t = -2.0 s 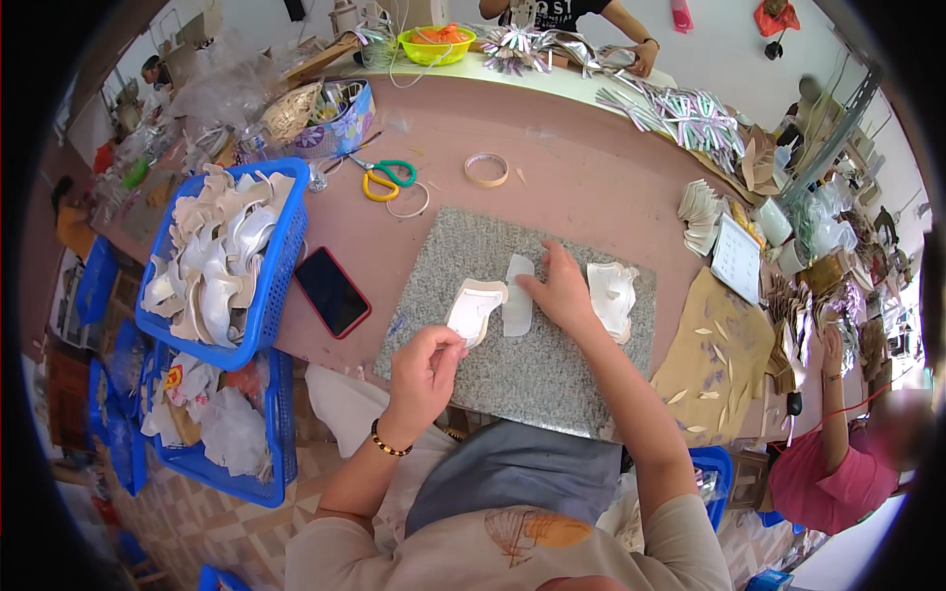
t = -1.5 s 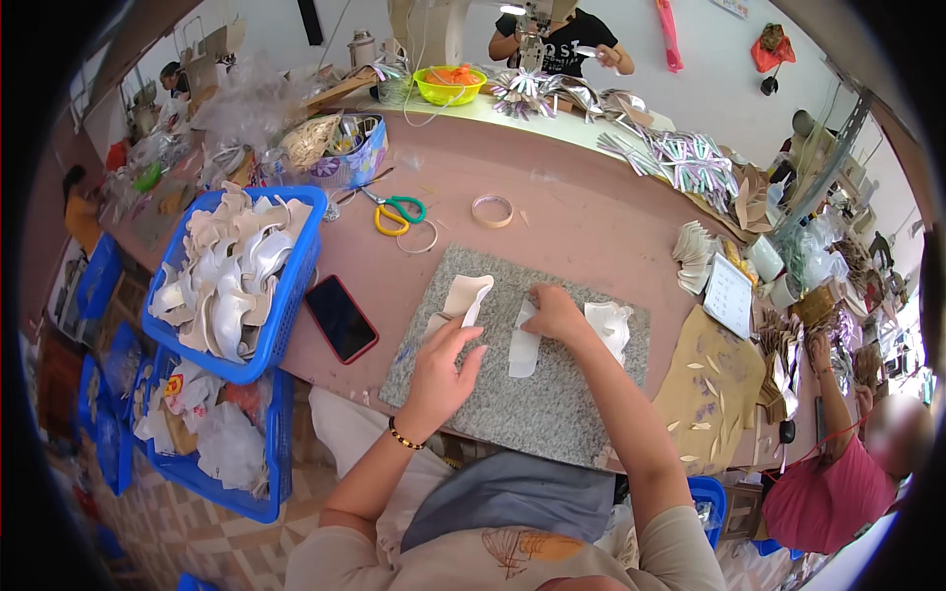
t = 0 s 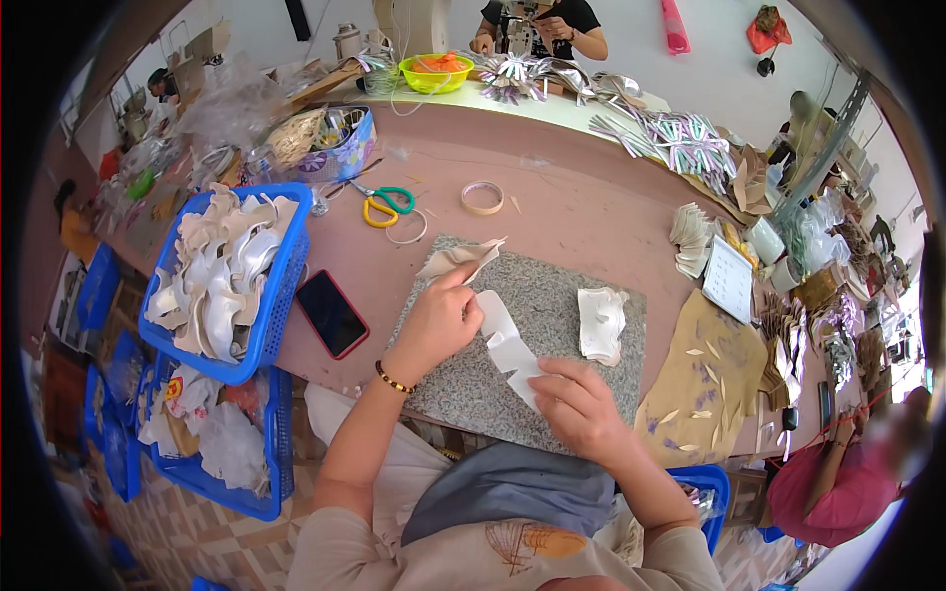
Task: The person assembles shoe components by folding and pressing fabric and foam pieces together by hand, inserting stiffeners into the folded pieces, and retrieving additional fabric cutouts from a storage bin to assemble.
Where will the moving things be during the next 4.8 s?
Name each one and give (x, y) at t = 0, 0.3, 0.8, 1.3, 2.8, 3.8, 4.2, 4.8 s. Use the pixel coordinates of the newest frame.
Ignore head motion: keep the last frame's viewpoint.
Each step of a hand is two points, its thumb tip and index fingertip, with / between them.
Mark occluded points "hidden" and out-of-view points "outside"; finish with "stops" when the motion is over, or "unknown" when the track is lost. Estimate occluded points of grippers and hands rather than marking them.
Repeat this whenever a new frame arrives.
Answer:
white and beige shoe heel piece: (460, 259) (447, 243) (416, 244) (508, 318) (512, 317) (526, 371) (498, 371) (502, 353)
translucent notched heel stiffener: (516, 365) (530, 424) (556, 405) (527, 358) (505, 351) (526, 382) (539, 391) (528, 385)
translucent notched heel stiffener: (494, 315) (496, 286) (479, 270) stops
left hand: (480, 308)/(474, 306) (466, 276)/(459, 276) (444, 279)/(431, 257) (492, 353)/(491, 313) (486, 357)/(495, 331) (499, 383)/(511, 358) (483, 406)/(498, 369) (511, 368)/(512, 347)
right hand: (545, 405)/(545, 398) (552, 451)/(556, 452) (561, 391)/(579, 357) (533, 381)/(551, 327) (515, 385)/(527, 376) (547, 381)/(559, 364) (544, 380)/(548, 390) (536, 392)/(539, 396)

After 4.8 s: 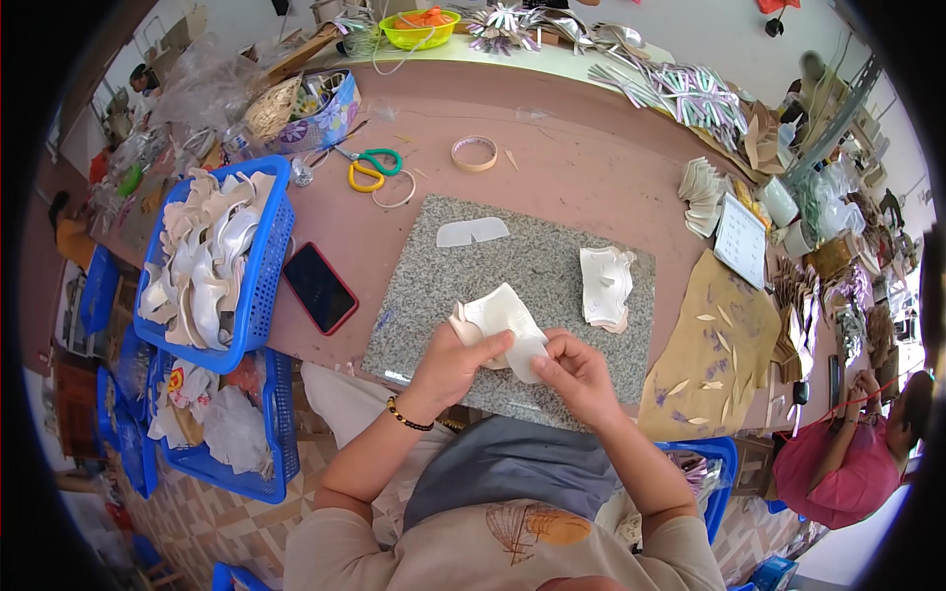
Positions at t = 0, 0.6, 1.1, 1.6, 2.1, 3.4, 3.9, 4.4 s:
white and beige shoe heel piece: (498, 321) (505, 331) (512, 326) (514, 331) (527, 354) (505, 381) (529, 354) (517, 343)
left hand: (508, 337)/(509, 313) (508, 336)/(505, 325) (519, 332)/(516, 319) (518, 337)/(520, 331) (508, 361)/(521, 332) (503, 387)/(495, 381) (506, 355)/(521, 345) (496, 363)/(485, 362)
right hand: (535, 364)/(538, 368) (531, 357)/(536, 362) (544, 343)/(551, 346) (542, 347)/(557, 341) (532, 355)/(523, 332) (540, 360)/(525, 340) (550, 374)/(562, 314) (539, 351)/(532, 322)

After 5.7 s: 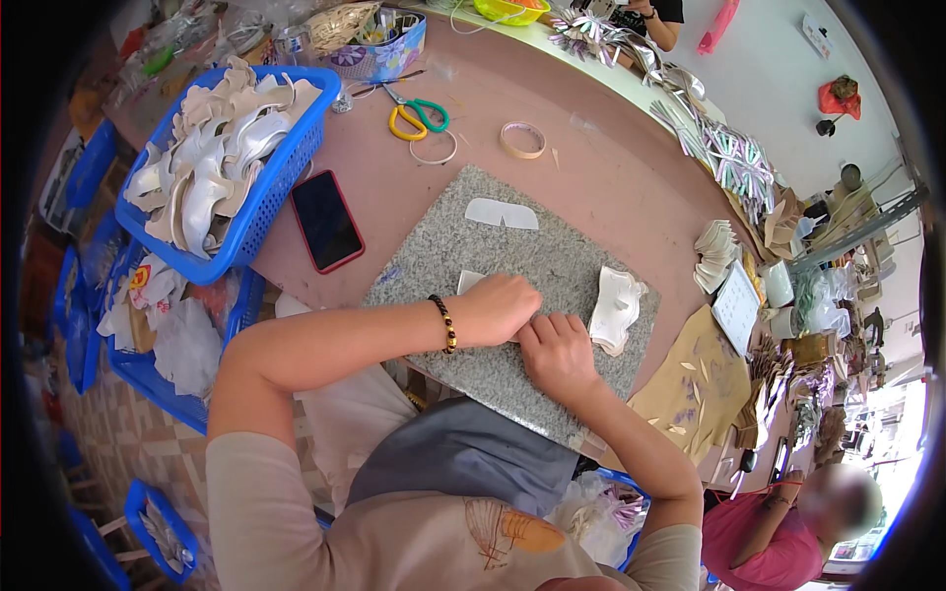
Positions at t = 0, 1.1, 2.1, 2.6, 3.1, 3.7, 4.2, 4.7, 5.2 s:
white and beige shoe heel piece: (473, 282) hidden (532, 305) (529, 301) (516, 295) (519, 292) (508, 283) (502, 280) (511, 285)
left hand: (516, 326)/(515, 311) (523, 322)/(518, 307) (502, 306)/(503, 301) (493, 305)/(495, 296) (482, 299)/(478, 285) (486, 295)/(476, 279) (478, 296)/(468, 279) (473, 291)/(457, 267) (464, 286)/(460, 270)
right hand: (528, 344)/(529, 336) (532, 330)/(546, 341) (512, 353)/(515, 322) (506, 349)/(509, 315) (503, 345)/(499, 312) (490, 345)/(495, 312) (491, 329)/(491, 297) (491, 325)/(488, 305) (484, 322)/(482, 307)

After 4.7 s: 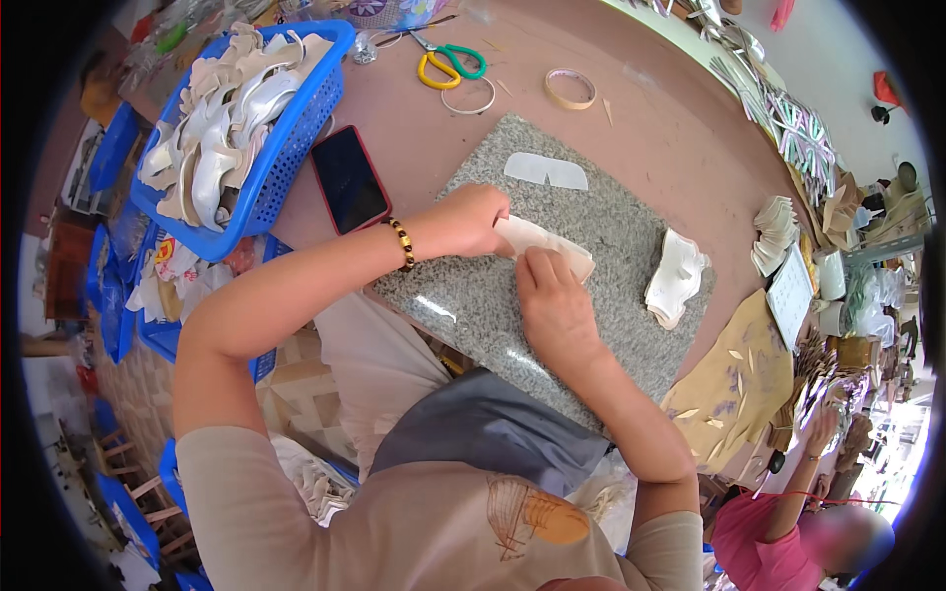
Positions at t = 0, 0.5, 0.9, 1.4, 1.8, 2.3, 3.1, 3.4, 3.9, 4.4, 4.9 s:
white and beige shoe heel piece: (544, 244) (553, 249) (545, 246) (540, 243) (557, 309) (548, 315) (518, 305) (525, 319) (523, 336) (536, 336) (515, 337)
left hand: (510, 254)/(493, 227) (501, 248)/(497, 229) (496, 249)/(484, 232) (482, 243)/(475, 222) (500, 359)/(522, 346) (510, 344)/(527, 337) (499, 310)/(517, 291) (510, 336)/(527, 317) (504, 340)/(525, 327) (512, 343)/(524, 341) (499, 336)/(509, 325)
right hand: (529, 294)/(527, 272) (522, 289)/(520, 272) (522, 290)/(521, 275) (521, 289)/(522, 276) (563, 341)/(553, 333) (554, 295)/(572, 285) (567, 330)/(569, 304) (557, 319)/(543, 332) (564, 331)/(550, 331) (565, 326)/(550, 325) (567, 327)/(538, 334)

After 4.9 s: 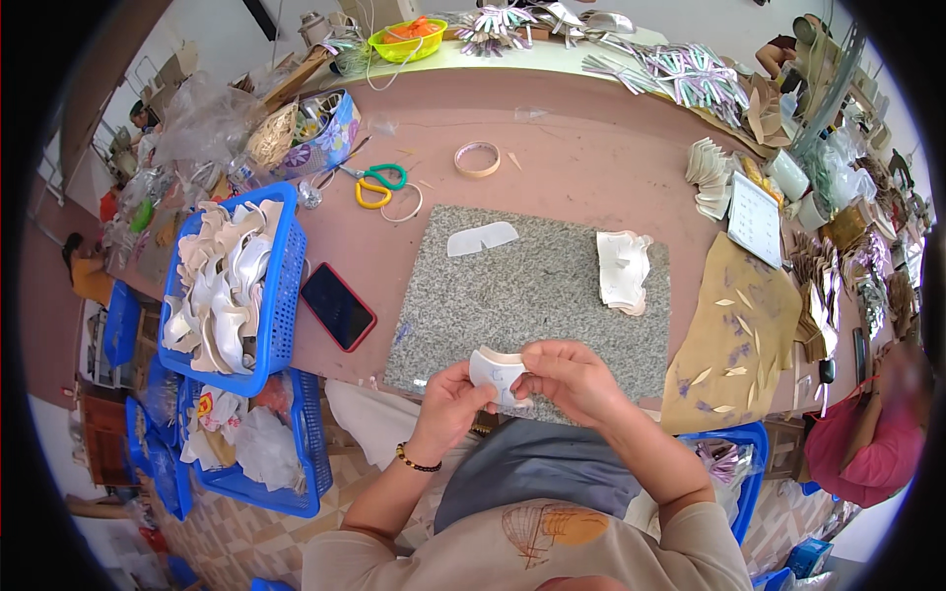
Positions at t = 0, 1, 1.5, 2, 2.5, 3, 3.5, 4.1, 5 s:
white and beige shoe heel piece: (498, 377) (515, 331) (500, 332) (508, 327) (514, 332) (492, 352) (488, 349) (499, 369) (510, 374)
left hand: (488, 382)/(494, 370) (505, 391)/(508, 392) (506, 402)/(517, 392) (509, 402)/(516, 389) (515, 390)/(519, 382) (494, 366)/(489, 362) (486, 357)/(484, 351) (491, 362)/(495, 357) (495, 365)/(481, 326)
right hand: (532, 352)/(513, 367) (529, 373)/(520, 368) (535, 386)/(525, 356) (534, 376)/(528, 348) (533, 377)/(528, 348) (511, 374)/(511, 357) (500, 375)/(503, 362) (501, 367)/(504, 365) (509, 348)/(515, 357)

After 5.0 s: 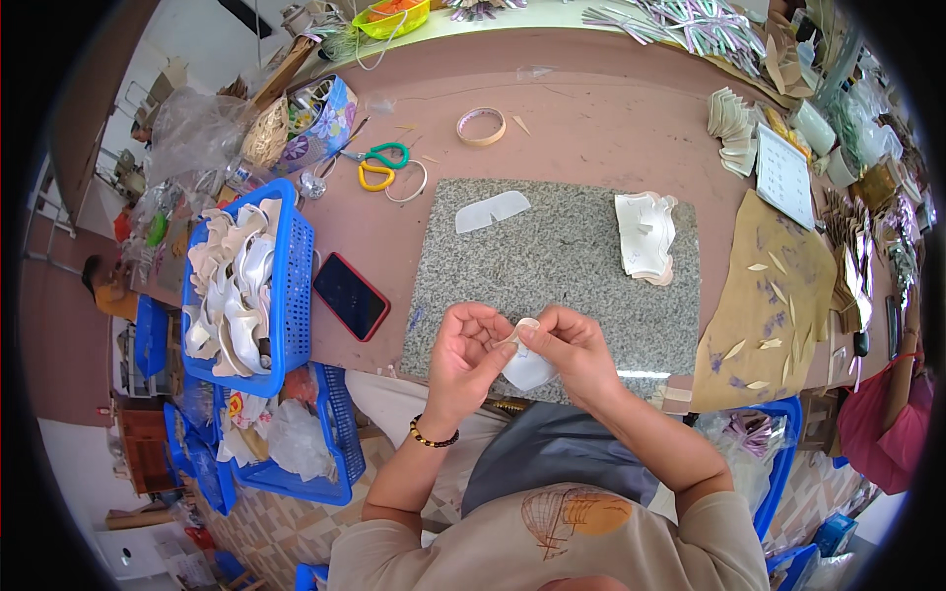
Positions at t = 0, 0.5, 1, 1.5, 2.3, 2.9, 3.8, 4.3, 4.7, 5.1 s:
white and beige shoe heel piece: (526, 359) (520, 328) (517, 334) (510, 354) hidden hidden hidden hidden hidden hidden
stack of white shoe heel pieces: (646, 236) (646, 236) (646, 236) (646, 236) (646, 236) (608, 276) (642, 219) (644, 230) stops
white and beige shoe heel piece: hidden hidden hidden hidden hidden (600, 251) (604, 381) (535, 311) (548, 303) (562, 283)
small leaf-shaped foam piece: (735, 350) (735, 350) (735, 350) (735, 350) (735, 350) (735, 350) (735, 350) (735, 350) (726, 337) (609, 324)
left hand: (510, 349)/(493, 309) (513, 347)/(521, 331) (514, 351)/(520, 332) (500, 377)/(505, 371) (219, 291)/(211, 286) (584, 261)/(582, 230) (550, 389)/(553, 391) (499, 323)/(493, 296) (534, 323)/(527, 305) (537, 309)/(546, 300)
right hand: (524, 330)/(531, 340) (556, 297)/(545, 317) (538, 321)/(540, 329) (543, 309)/(540, 320) (693, 247)/(691, 242) (611, 252)/(619, 211) (661, 191)/(664, 186) (745, 331)/(739, 320) (736, 345)/(736, 336) (617, 327)/(617, 325)

